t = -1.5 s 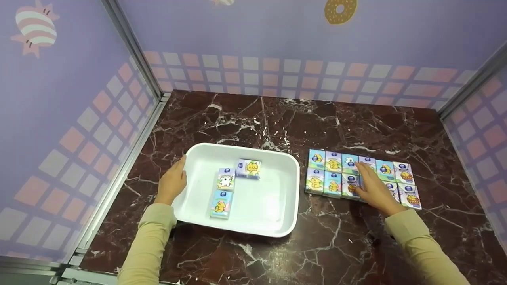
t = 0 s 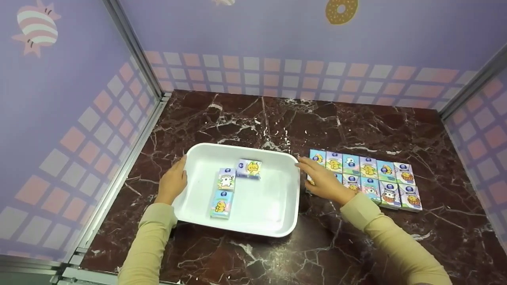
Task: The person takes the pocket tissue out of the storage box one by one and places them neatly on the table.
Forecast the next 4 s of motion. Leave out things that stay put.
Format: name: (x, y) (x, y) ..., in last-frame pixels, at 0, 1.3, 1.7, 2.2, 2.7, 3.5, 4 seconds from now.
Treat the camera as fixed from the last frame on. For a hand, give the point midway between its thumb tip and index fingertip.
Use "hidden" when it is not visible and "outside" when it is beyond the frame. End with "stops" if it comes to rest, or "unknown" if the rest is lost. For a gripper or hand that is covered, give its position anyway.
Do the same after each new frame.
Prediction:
left hand: (183, 160) (183, 160) (182, 160) (183, 160) (186, 160) (220, 172) (227, 174)
right hand: (297, 169) (281, 180) stops

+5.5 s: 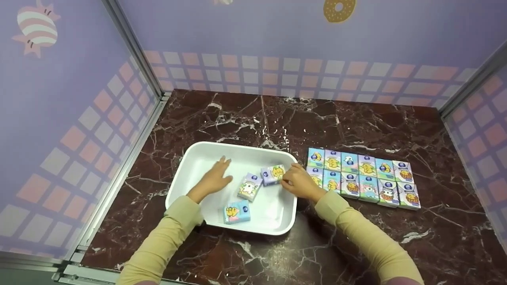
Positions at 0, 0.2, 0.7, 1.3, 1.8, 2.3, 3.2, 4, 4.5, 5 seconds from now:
purple tissue pack with yellow cartoon: (273, 174) (273, 174) (273, 174) (273, 174) (273, 174) (271, 176) (272, 176) (273, 176) (276, 172) (284, 160)
left hand: (228, 165) (213, 160) (189, 165) (182, 164) stops
right hand: (280, 180) (278, 180) (278, 180) (278, 180) (271, 169) (264, 172) (268, 171) (270, 170) (272, 165) (282, 156)

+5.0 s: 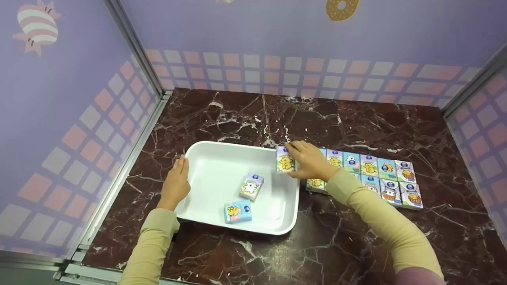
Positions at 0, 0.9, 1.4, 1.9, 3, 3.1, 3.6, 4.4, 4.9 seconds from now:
purple tissue pack with yellow cartoon: (286, 160) (315, 171) (314, 189) (314, 199) stops
right hand: (284, 155) (313, 168) (312, 187) (312, 196) (305, 183) (301, 179) (274, 176) (253, 182) (253, 187)

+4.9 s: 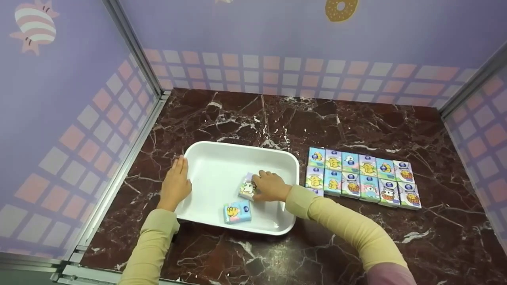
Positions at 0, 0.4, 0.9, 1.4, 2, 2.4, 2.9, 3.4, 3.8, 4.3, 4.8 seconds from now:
purple tissue pack with white cat: (250, 186) (250, 186) (255, 188) (258, 184) (277, 177) (291, 178) (314, 181) (326, 190) (333, 196) (335, 201) (334, 203)
right hand: (252, 187) (251, 187) (255, 186) (259, 182) (278, 174) (293, 174) (315, 178) (328, 186) (333, 193) (336, 199) (335, 204)

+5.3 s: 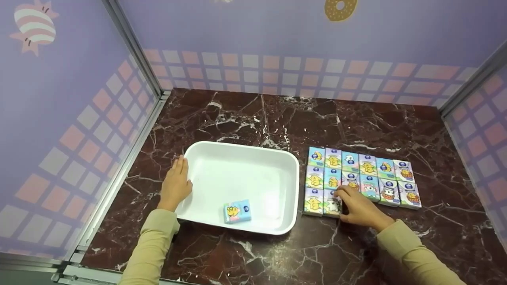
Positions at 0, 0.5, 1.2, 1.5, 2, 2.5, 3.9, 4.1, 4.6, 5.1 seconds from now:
right hand: (333, 202) (325, 197) (305, 189) (291, 188) (273, 192) (260, 199) (235, 192) (235, 193) (233, 200) (224, 201)

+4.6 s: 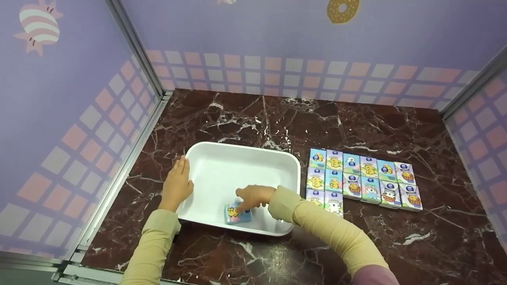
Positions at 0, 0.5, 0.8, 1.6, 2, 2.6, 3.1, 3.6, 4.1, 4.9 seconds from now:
blue tissue pack with yellow cartoon: (238, 213) (229, 210) (225, 210) (229, 210) (235, 203) (250, 193) (268, 182) (285, 182) (301, 183) (330, 193)
right hand: (234, 201) (225, 201) (220, 205) (226, 203) (232, 198) (248, 192) (265, 179) (284, 178) (298, 180) (325, 191)

